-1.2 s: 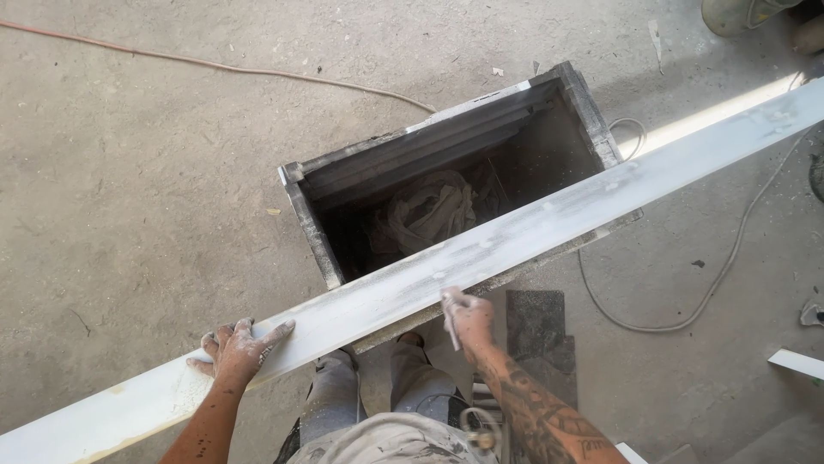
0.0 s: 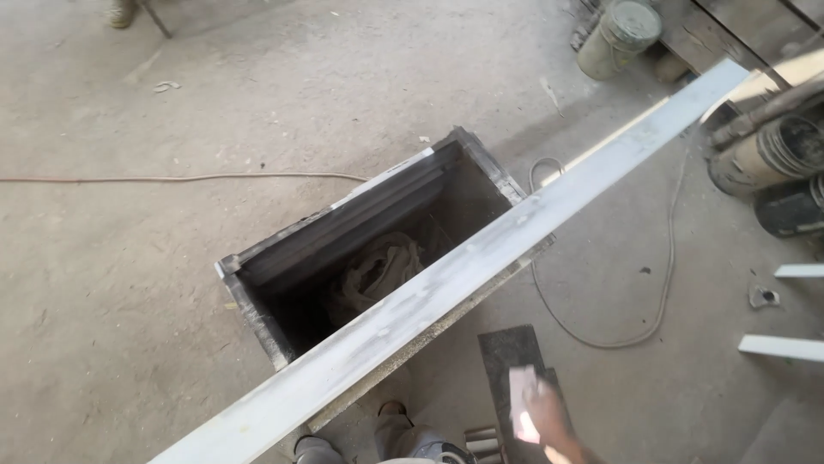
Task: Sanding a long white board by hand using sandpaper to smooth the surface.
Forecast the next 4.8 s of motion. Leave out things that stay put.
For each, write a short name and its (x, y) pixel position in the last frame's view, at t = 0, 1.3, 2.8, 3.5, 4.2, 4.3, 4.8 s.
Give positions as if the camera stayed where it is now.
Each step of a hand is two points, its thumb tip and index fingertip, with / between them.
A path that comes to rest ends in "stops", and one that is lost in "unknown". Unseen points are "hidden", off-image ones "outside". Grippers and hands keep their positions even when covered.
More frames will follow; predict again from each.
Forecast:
long white board: hidden (248, 375) outside outside outside outside outside
folded piece of sandpaper: (523, 397) outside (177, 455) outside (294, 384) (222, 416) (181, 427)
right hand: (529, 380)/(540, 376) outside outside outside (280, 421)/(268, 388) (229, 458)/(211, 426) outside/(178, 444)

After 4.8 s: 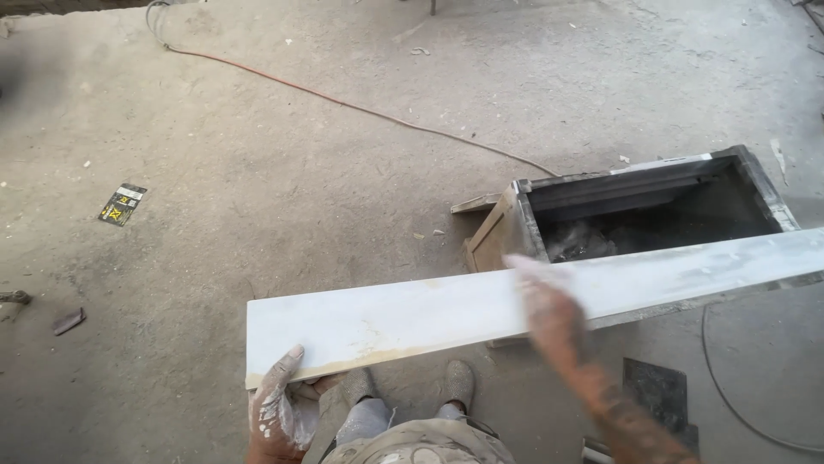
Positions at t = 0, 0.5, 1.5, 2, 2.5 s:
long white board: (541, 296) (543, 290) (566, 291) (574, 283) (575, 276)
folded piece of sandpaper: (537, 271) (514, 272) (604, 254) (579, 273) (560, 267)
left hand: (298, 350)/(301, 326) (304, 346)/(297, 313) (298, 359)/(283, 317) (291, 340)/(277, 294) (291, 330)/(284, 283)
right hand: (528, 297)/(524, 283) (509, 299)/(496, 279) (603, 267)/(589, 244) (553, 290)/(550, 275) (547, 271)/(547, 263)

